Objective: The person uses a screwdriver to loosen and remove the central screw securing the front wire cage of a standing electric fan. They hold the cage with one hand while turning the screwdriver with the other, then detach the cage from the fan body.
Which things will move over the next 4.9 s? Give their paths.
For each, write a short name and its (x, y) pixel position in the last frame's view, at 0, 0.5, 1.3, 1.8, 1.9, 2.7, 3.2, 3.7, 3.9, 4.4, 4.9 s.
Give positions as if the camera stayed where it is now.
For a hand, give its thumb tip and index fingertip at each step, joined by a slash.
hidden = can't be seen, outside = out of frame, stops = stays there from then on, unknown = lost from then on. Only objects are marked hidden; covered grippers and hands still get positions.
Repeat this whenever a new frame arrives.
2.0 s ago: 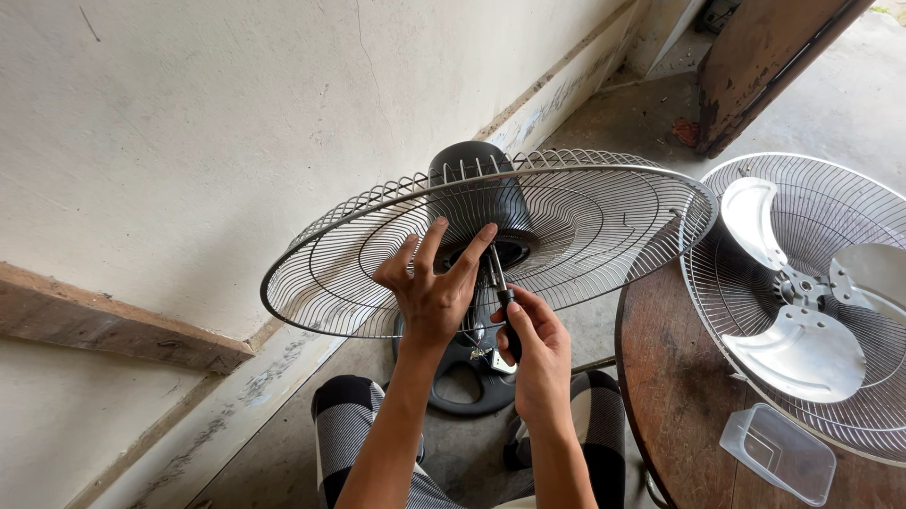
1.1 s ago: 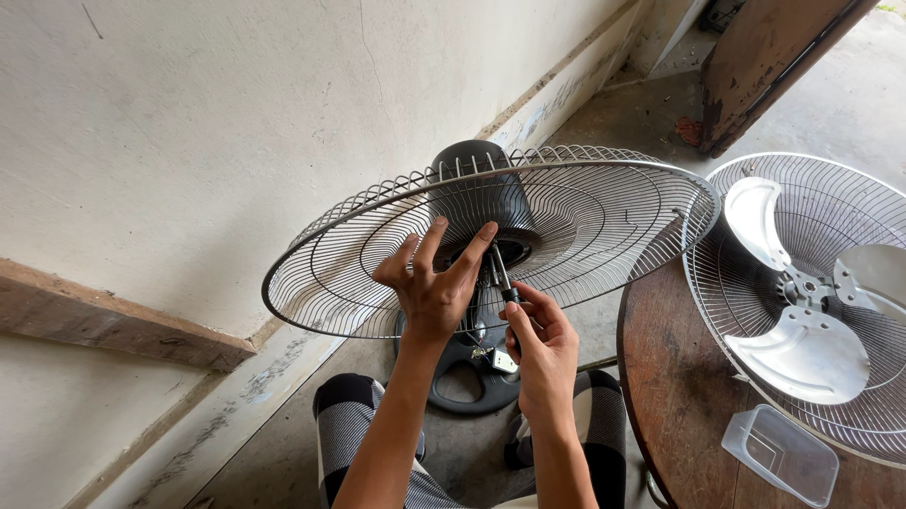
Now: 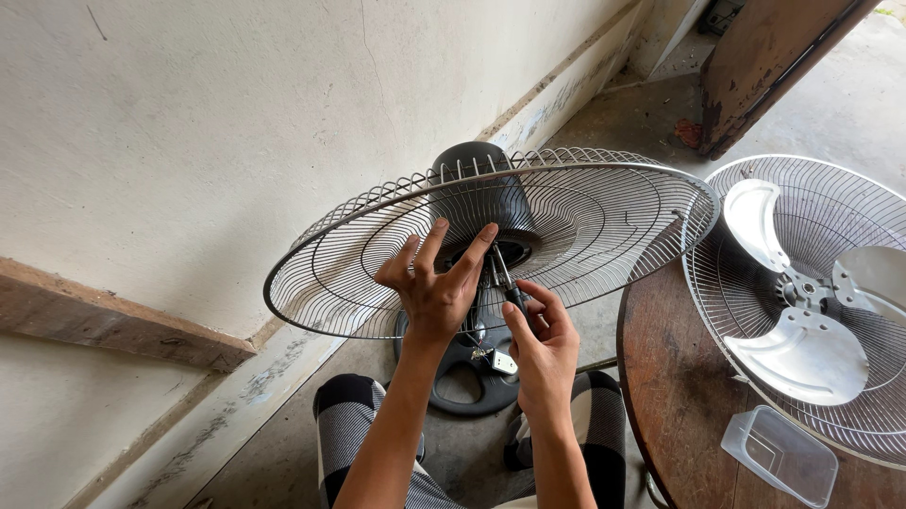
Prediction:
right hand: (506, 309)/(517, 284) (521, 296)/(501, 291) (513, 302)/(509, 289) (510, 303)/(513, 287) (509, 303)/(513, 287) (505, 304)/(512, 288) (509, 305)/(515, 289) (519, 304)/(515, 292) (519, 304)/(519, 290) (511, 305)/(517, 290) (522, 307)/(512, 290)

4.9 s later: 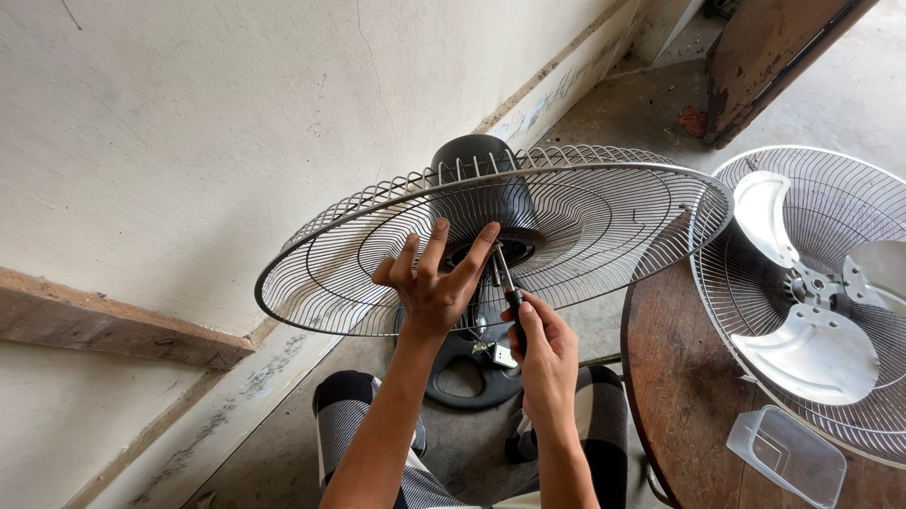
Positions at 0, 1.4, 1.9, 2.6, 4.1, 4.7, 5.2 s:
black-handled screwdriver: (512, 296) (516, 294) (516, 293) (522, 290) (538, 282) (536, 286) (535, 289)
left hand: (487, 241)/(494, 235) (490, 243)/(495, 237) (485, 241)/(495, 237) (484, 243)/(496, 240) (485, 255)/(488, 245) (490, 260)/(482, 248) (493, 266)/(483, 254)
right hand: (523, 305)/(513, 288) (512, 303)/(518, 289) (512, 306)/(520, 289) (522, 298)/(525, 285) (538, 291)/(543, 271) (536, 297)/(541, 278) (532, 301)/(539, 280)

